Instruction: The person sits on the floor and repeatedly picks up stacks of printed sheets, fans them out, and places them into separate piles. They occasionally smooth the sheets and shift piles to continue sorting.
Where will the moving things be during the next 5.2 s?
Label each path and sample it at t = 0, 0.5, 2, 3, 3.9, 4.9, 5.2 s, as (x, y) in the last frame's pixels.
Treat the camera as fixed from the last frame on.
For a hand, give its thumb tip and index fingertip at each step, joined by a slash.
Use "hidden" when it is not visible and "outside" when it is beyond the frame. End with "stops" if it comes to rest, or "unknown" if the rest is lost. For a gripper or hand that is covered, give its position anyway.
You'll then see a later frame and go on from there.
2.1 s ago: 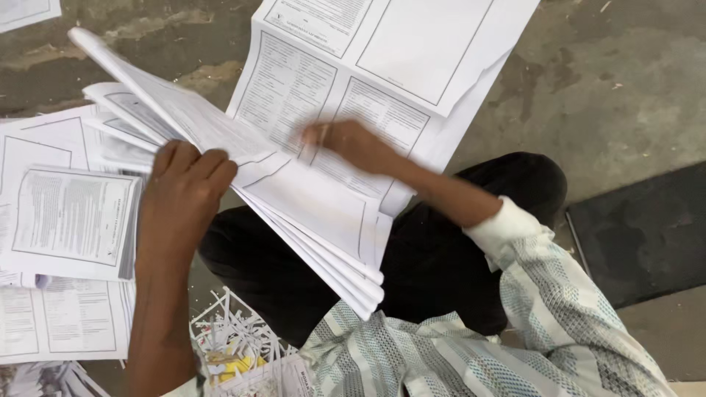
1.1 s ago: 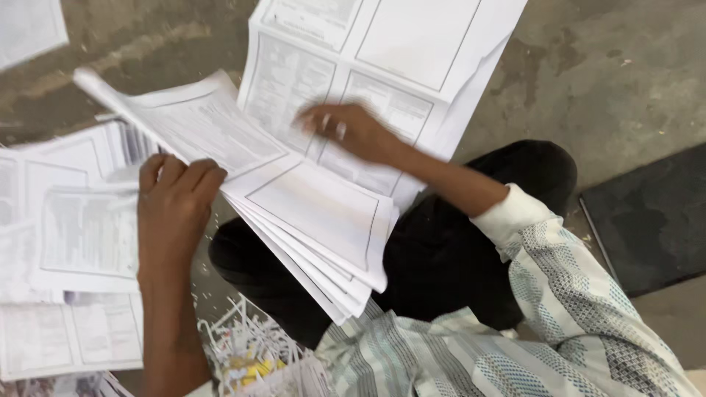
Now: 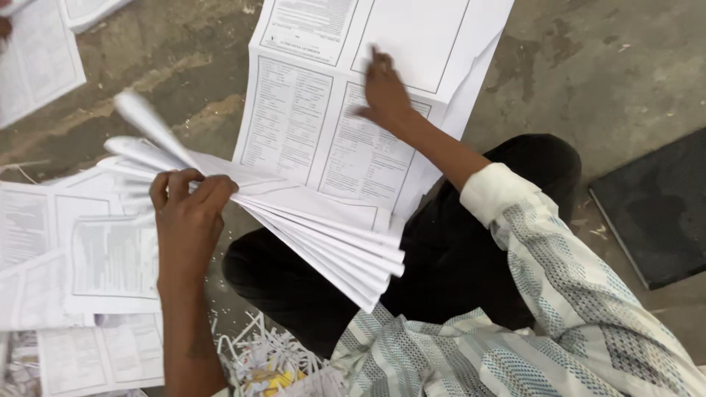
fanned bundle of folded printed sheets: (245, 202) (250, 203) (251, 237) (253, 240) (251, 239) (249, 203) (249, 200)
left hand: (214, 196)/(230, 186) (217, 196)/(241, 178) (217, 237)/(242, 204) (222, 250)/(234, 233) (227, 231)/(247, 198) (223, 205)/(239, 190) (222, 202)/(242, 187)
right hand: (351, 112)/(358, 73) (347, 126)/(349, 113) (330, 205)/(327, 197) (346, 78)/(382, 23) (310, 231)/(299, 225) (351, 91)/(359, 43) (337, 146)/(333, 129)

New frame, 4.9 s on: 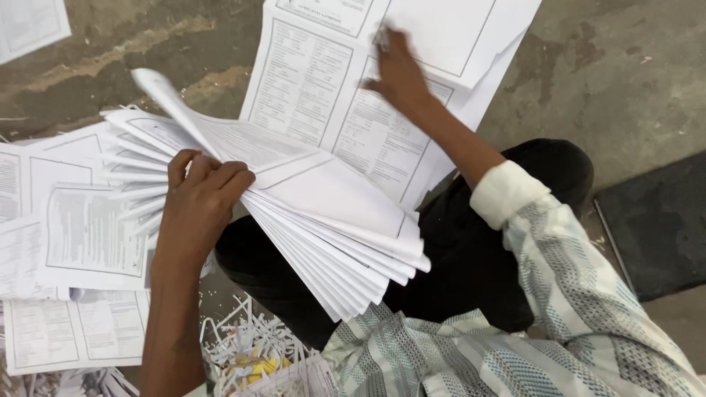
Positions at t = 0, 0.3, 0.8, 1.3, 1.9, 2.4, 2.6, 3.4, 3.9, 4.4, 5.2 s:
fanned bundle of folded printed sheets: (256, 191) (256, 188) (249, 201) (255, 184) (253, 182) (254, 175) stops
left hand: (228, 190)/(247, 177) (228, 188)/(250, 174) (230, 192)/(255, 160) (227, 185)/(254, 163) (232, 178)/(255, 156) (236, 175)/(258, 160) (239, 175)/(256, 166) (248, 178)/(261, 161) (246, 174)/(255, 165) (246, 173)/(253, 165) (247, 178)/(259, 144)
right hand: (363, 83)/(377, 34) (341, 136)/(339, 119) (319, 208)/(302, 201) (329, 166)/(317, 161) (315, 188)/(308, 184) (337, 142)/(332, 136) (369, 99)/(385, 49) (358, 109)/(348, 101) (379, 82)/(384, 59) (381, 76)/(393, 40) (321, 179)/(309, 176)

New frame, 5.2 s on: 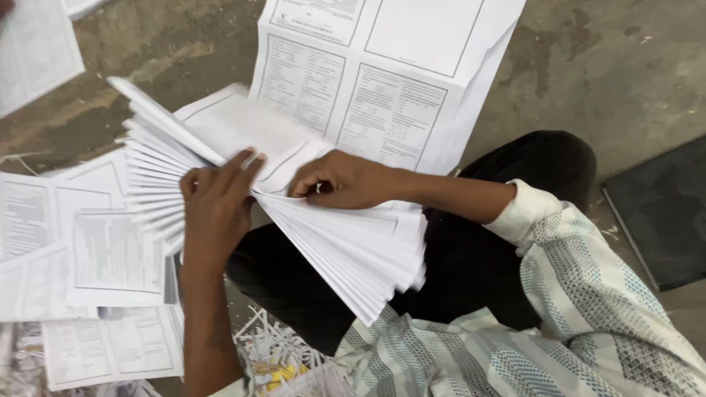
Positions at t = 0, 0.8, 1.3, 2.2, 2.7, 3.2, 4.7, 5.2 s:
fanned bundle of folded printed sheets: (256, 195) (259, 191) (258, 190) (255, 220) (257, 218) (257, 222) (241, 224) (250, 201)
large printed sheet: hidden hidden hidden (332, 130) (344, 97) (359, 53) hidden hidden
left hand: (248, 199)/(256, 167) (250, 193)/(255, 184) (251, 198)/(258, 181) (240, 217)/(252, 210) (244, 216)/(253, 208) (241, 225)/(253, 214) (231, 221)/(257, 192) (235, 204)/(251, 196)
right hand: (319, 193)/(308, 191) (373, 80)/(393, 46) (349, 87)/(353, 65) (366, 135)/(372, 90) (381, 63)/(382, 46) (442, 18)/outside (304, 219)/(292, 214) (387, 46)/outside

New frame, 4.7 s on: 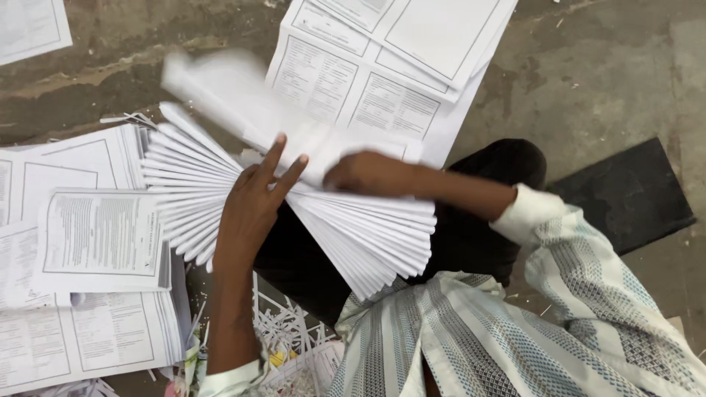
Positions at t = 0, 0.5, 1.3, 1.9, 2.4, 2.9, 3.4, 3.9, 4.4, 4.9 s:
fanned bundle of folded printed sheets: (281, 195) (293, 175) (286, 181) (290, 185) (284, 180) (284, 180) (288, 179) (294, 192) (288, 186) (286, 183)
left hand: (272, 192)/(299, 168) (279, 177)/(295, 171) (279, 186)/(311, 152) (286, 184)/(297, 180) (279, 176)/(290, 169) (277, 181)/(302, 146) (288, 179)/(296, 171) (299, 193)/(305, 191) (288, 197)/(302, 186) (287, 183)/(303, 165)
right hand: (335, 194)/(324, 190) (389, 68)/(408, 26) (355, 155)/(344, 155) (390, 90)/(381, 82) (356, 108)/(354, 85) (357, 187)/(342, 183) (362, 214)/(348, 202) (361, 246)/(350, 230) (386, 97)/(397, 61) (357, 162)/(342, 162)

